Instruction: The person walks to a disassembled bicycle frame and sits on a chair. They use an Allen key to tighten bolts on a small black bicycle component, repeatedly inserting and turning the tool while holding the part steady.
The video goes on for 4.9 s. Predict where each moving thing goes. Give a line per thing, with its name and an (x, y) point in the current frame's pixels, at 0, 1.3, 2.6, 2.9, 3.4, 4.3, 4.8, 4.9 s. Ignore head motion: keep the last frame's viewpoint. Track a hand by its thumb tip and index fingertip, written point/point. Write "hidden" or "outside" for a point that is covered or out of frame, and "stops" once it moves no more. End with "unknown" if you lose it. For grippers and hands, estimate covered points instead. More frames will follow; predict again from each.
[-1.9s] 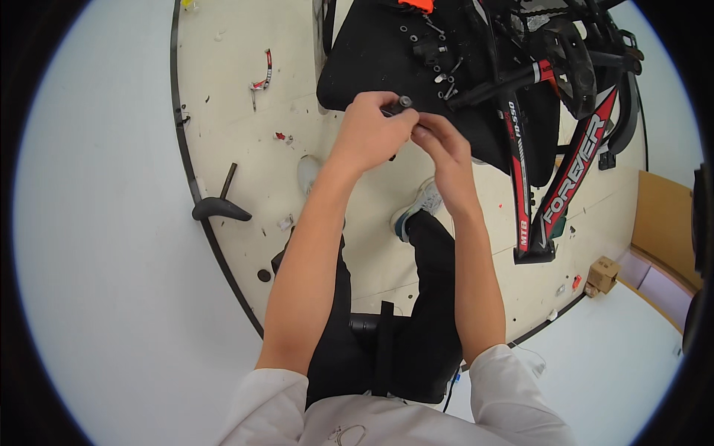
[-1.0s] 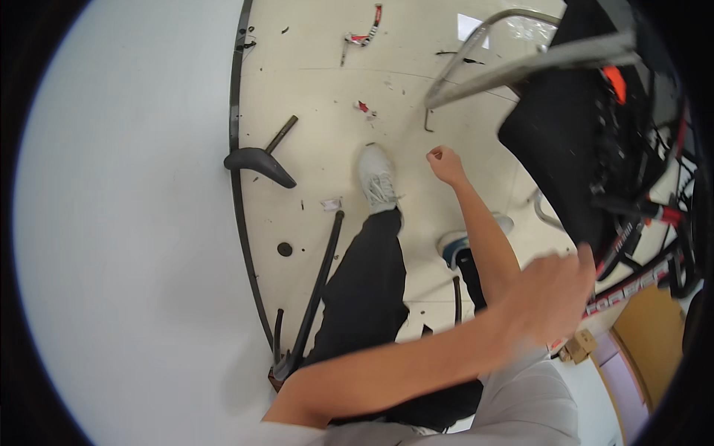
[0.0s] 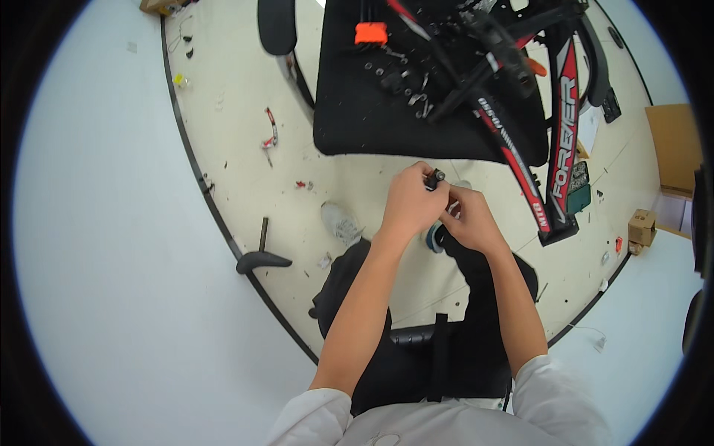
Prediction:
black bicycle brake caliper: (433, 181) (398, 168) (412, 169) (412, 150) (359, 171) (330, 179) (367, 176) (345, 180)
dark L-shaped Allen key: hidden (427, 137) (426, 175) (436, 191) (384, 149) (367, 171) (404, 147) (398, 166)
left hand: (441, 183)/(434, 180) (402, 127)/(413, 149) (417, 148)/(416, 164) (423, 142)/(410, 141) (369, 140)/(371, 149) (341, 146)/(340, 162) (388, 175)/(382, 183) (366, 158)/(365, 168)
right hand: (437, 209)/(443, 206) (424, 140)/(419, 140) (424, 163)/(417, 158) (426, 142)/(411, 142) (380, 157)/(367, 149) (375, 200)/(375, 198) (420, 136)/(395, 119) (419, 134)/(418, 120)

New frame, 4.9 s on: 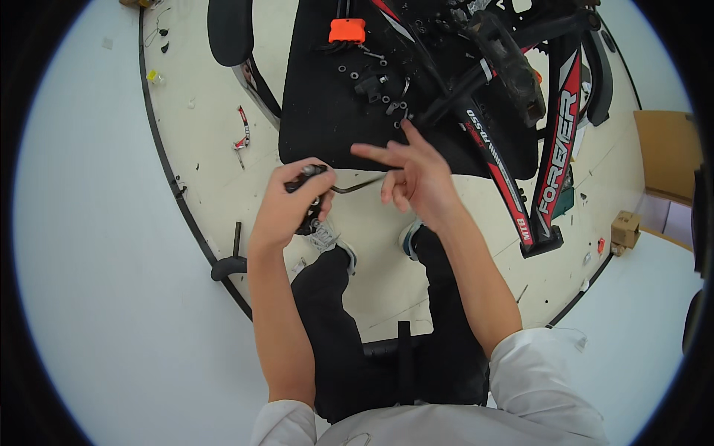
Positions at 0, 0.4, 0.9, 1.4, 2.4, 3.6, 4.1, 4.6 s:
black bicycle brake caliper: (311, 198) (319, 181) (314, 190) (308, 201) (325, 196) (319, 208) (360, 127) (358, 143)
dark L-shaped Allen key: (369, 182) (330, 208) (344, 224) (371, 170) (365, 170) (376, 190) (399, 151) hidden
left hand: (334, 174)/(333, 184) (337, 175)/(329, 185) (353, 200)/(350, 204) (328, 173)/(329, 181) (346, 193)/(343, 202) (330, 169)/(352, 187) (366, 120)/(369, 130) (364, 130)/(368, 136)
right hand: (395, 147)/(394, 126) (388, 181)/(333, 186) (344, 229)/(327, 180) (368, 148)/(376, 144) (373, 179)/(366, 144) (373, 194)/(385, 171) (391, 154)/(396, 182) (386, 152)/(376, 176)

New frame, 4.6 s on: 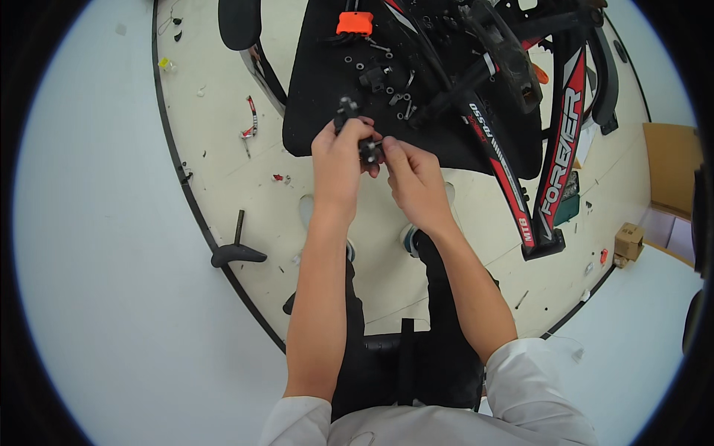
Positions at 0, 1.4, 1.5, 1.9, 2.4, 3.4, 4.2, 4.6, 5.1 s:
black bicycle brake caliper: (359, 132) (311, 136) (333, 150) (369, 170) (364, 161) (384, 166) (375, 166) (367, 150) (364, 147)
dark L-shaped Allen key: hidden (381, 203) (377, 199) (421, 146) (407, 147) (415, 161) (408, 175) hidden hidden
left hand: (365, 119)/(370, 126) (293, 102)/(324, 140) (318, 100)/(343, 138) (401, 181)/(382, 186) (392, 172)/(371, 178) (411, 180)/(390, 181) (364, 115)/(383, 162) (335, 108)/(371, 140) (331, 106)/(368, 139)
right hand: (387, 142)/(376, 166) (377, 147)/(354, 184) (385, 136)/(364, 168) (445, 112)/(431, 122) (439, 118)/(418, 124) (444, 113)/(440, 131) (397, 136)/(390, 171) (385, 158)/(385, 193) (380, 162)/(383, 194)

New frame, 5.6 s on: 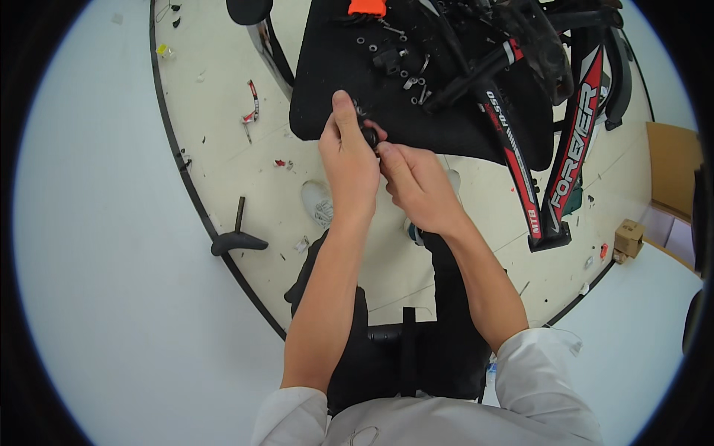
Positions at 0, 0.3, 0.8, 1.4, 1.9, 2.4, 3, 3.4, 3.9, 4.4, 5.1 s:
black bicycle brake caliper: (367, 133) (361, 138) (370, 147) (385, 127) (351, 116) (387, 164) (328, 116) (325, 121) (334, 115) (325, 137) (361, 136)
dark L-shaped Allen key: hidden hidden (381, 154) (391, 142) (399, 133) (431, 148) (383, 122) (383, 134) (393, 137) (372, 161) (360, 191)
left hand: (334, 94)/(367, 127) (324, 97)/(361, 131) (348, 97)/(373, 131) (403, 128)/(395, 124) (356, 107)/(362, 112) (411, 176)/(394, 167) (335, 96)/(339, 112) (344, 99)/(337, 117) (350, 96)/(345, 109) (314, 86)/(322, 124) (383, 123)/(359, 147)
right hand: (384, 148)/(385, 178) (377, 154)/(378, 175) (377, 164)/(378, 173) (415, 127)/(403, 150) (413, 130)/(417, 144) (434, 114)/(426, 109) (401, 129)/(399, 145) (395, 152)/(390, 138) (397, 147)/(400, 158) (382, 172)/(385, 178) (395, 183)/(382, 179)

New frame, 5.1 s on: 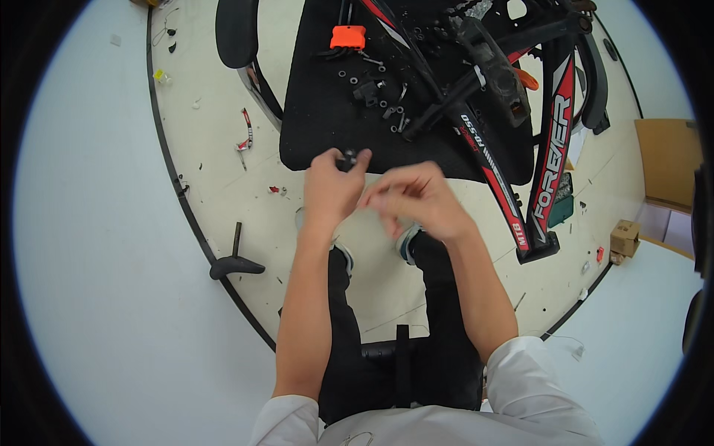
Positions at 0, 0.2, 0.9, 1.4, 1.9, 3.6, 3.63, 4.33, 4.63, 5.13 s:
black bicycle brake caliper: (347, 164) (323, 167) (302, 168) (352, 171) (322, 179) (364, 166) (361, 164) (351, 160) (360, 167) (300, 164)
dark L-shaped Allen key: (345, 217) (342, 225) (350, 183) (379, 188) (356, 178) (388, 192) (386, 193) (377, 173) (376, 185) (342, 180)
left hand: (367, 152)/(346, 175) (336, 129)/(329, 164) (298, 120)/(307, 154) (370, 163)/(348, 181) (338, 136)/(330, 175) (387, 158)/(375, 178) (387, 157)/(377, 177) (373, 151)/(360, 176) (385, 160)/(369, 184) (293, 125)/(300, 151)
right hand: (375, 209)/(365, 205) (350, 266)/(335, 260) (386, 193)/(380, 196) (389, 184)/(376, 181) (382, 189)/(375, 171) (399, 159)/(383, 154) (395, 160)/(382, 156) (379, 184)/(374, 178) (374, 184)/(375, 187) (369, 195)/(374, 189)

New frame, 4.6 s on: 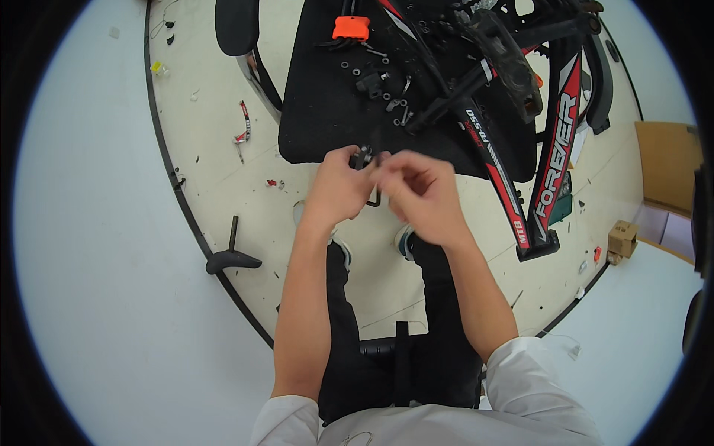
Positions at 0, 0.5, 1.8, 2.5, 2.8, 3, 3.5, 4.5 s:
black bicycle brake caliper: (361, 161) (300, 156) (313, 154) (332, 152) (312, 155) (294, 149) (340, 167) (309, 153)
dark L-shaped Allen key: (378, 178) (344, 174) (355, 185) (360, 171) (359, 174) (348, 194) (372, 188) (360, 180)
left hand: (387, 154)/(371, 178) (293, 116)/(299, 143) (315, 113)/(318, 143) (349, 120)/(342, 150) (308, 108)/(315, 147) (296, 109)/(303, 141) (354, 124)/(346, 156) (305, 111)/(312, 145)
right hand: (377, 177)/(378, 181) (371, 189)/(376, 183) (365, 208)/(365, 201) (376, 194)/(364, 152) (372, 197)/(366, 183) (363, 241)/(354, 235) (393, 178)/(380, 167) (372, 203)/(368, 204)

